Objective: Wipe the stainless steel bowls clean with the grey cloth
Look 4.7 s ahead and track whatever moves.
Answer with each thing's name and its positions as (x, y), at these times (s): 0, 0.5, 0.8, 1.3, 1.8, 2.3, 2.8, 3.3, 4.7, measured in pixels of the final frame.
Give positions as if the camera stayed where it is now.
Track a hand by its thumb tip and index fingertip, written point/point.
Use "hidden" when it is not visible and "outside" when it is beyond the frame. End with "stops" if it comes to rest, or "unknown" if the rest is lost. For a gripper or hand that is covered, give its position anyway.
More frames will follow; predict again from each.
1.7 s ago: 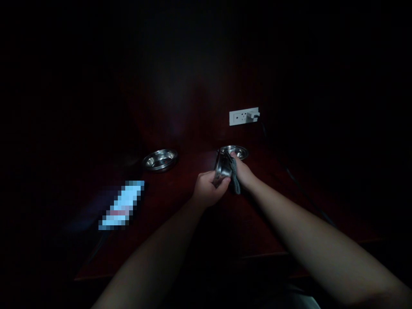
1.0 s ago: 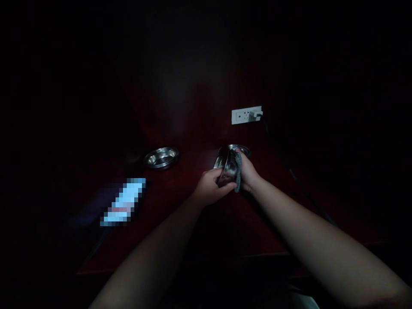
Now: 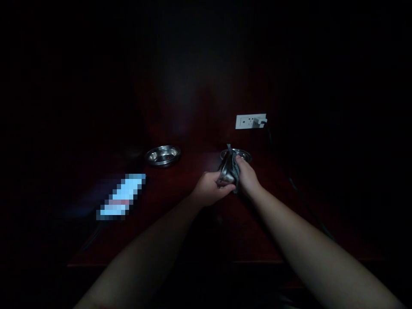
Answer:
grey cloth: (234, 169) (240, 173) (232, 164) (233, 161) (238, 170) (237, 178) (236, 178) (236, 173) (229, 163)
left hand: (235, 188)/(232, 186) (238, 189)/(238, 181) (234, 187)/(238, 178) (237, 190)/(238, 184) (236, 187)/(236, 184) (234, 184)/(233, 178) (233, 184)/(234, 173) (234, 189)/(238, 175) (237, 198)/(235, 168)
right hand: (237, 156)/(231, 156) (240, 155)/(233, 159) (235, 157)/(231, 151) (236, 156)/(231, 150) (238, 155)/(229, 159) (235, 157)/(225, 162) (236, 157)/(225, 162) (238, 155)/(228, 162) (236, 158)/(229, 150)

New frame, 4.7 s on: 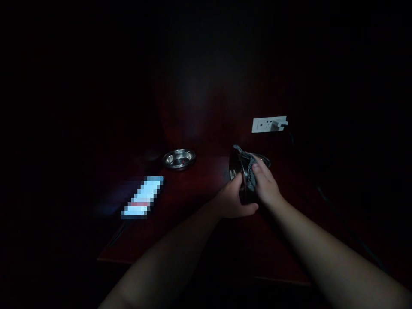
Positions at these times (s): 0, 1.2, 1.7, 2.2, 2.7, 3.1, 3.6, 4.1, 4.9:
grey cloth: (248, 168) (245, 170) (244, 174) (243, 172) (245, 172) (243, 170) (239, 172) (238, 172) hidden
left hand: (258, 206)/(255, 174) (237, 172)/(246, 179) (239, 171)/(247, 173) (240, 171)/(250, 165) (242, 176)/(248, 179) (239, 172)/(245, 172) (229, 171)/(235, 170) (230, 171)/(236, 168) (231, 169)/(239, 173)
right hand: (256, 163)/(247, 155) (241, 178)/(239, 155) (248, 174)/(239, 156) (245, 174)/(239, 155) (239, 181)/(238, 155) (234, 187)/(237, 155) (234, 197)/(240, 155) (233, 194)/(241, 154) unknown

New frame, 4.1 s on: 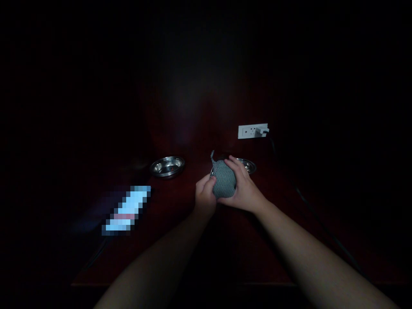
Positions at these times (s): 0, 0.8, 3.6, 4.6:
left hand: (215, 178)/(222, 175) (216, 176)/(224, 179) (219, 178)/(225, 178) (225, 181)/(227, 184)

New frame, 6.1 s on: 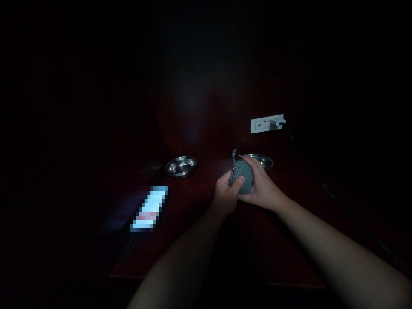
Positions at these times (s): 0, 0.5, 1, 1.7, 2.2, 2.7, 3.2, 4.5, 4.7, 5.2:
grey cloth: (242, 176) (241, 176) (240, 177) (241, 176) (245, 177) (249, 177) (251, 178) stops
left hand: (244, 177)/(246, 176) (245, 180)/(242, 173) (242, 175)/(242, 177) (237, 174)/(242, 178) (241, 176)/(244, 186) (253, 185)/(251, 186) (259, 189)/(257, 188) (261, 200)/(262, 181) (261, 199)/(264, 183) (261, 200)/(262, 187)
right hand: (236, 197)/(243, 158) (237, 197)/(242, 159) (237, 196)/(240, 159) (238, 196)/(241, 158) (248, 173)/(246, 154) (257, 165)/(250, 157) (254, 167)/(249, 156) stops

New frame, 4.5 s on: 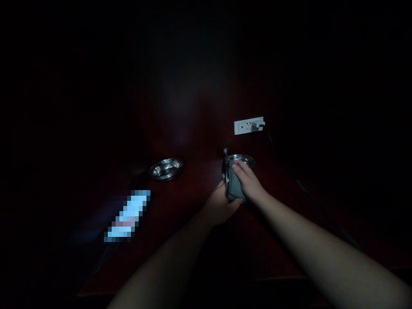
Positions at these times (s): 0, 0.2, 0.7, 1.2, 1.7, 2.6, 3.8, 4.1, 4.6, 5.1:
left hand: (242, 200)/(242, 181) (241, 199)/(244, 183) (241, 199)/(243, 187) (241, 198)/(240, 194) (239, 198)/(239, 191) (240, 199)/(239, 186) (239, 197)/(236, 195) (241, 198)/(236, 196) (237, 197)/(233, 199) (243, 196)/(233, 198)

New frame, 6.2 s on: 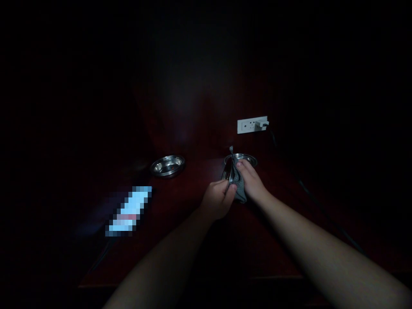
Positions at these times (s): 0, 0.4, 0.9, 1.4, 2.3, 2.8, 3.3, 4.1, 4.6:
grey cloth: (239, 180) (238, 179) (233, 172) (246, 175) (241, 170) (246, 177) (253, 174) (246, 167) (242, 167)
left hand: (235, 186)/(231, 197) (234, 185)/(234, 193) (239, 187)/(233, 193) (250, 202)/(240, 200) (240, 194)/(243, 197) (242, 199)/(240, 203) (246, 200)/(251, 197) (242, 193)/(249, 189) (230, 181)/(240, 182)
right hand: (237, 163)/(233, 164) (241, 161)/(241, 163) (236, 166)/(230, 159) (244, 160)/(236, 164) (246, 163)/(238, 155) (246, 159)/(240, 162) (248, 161)/(243, 164) (250, 158)/(244, 156) (246, 162)/(237, 156)

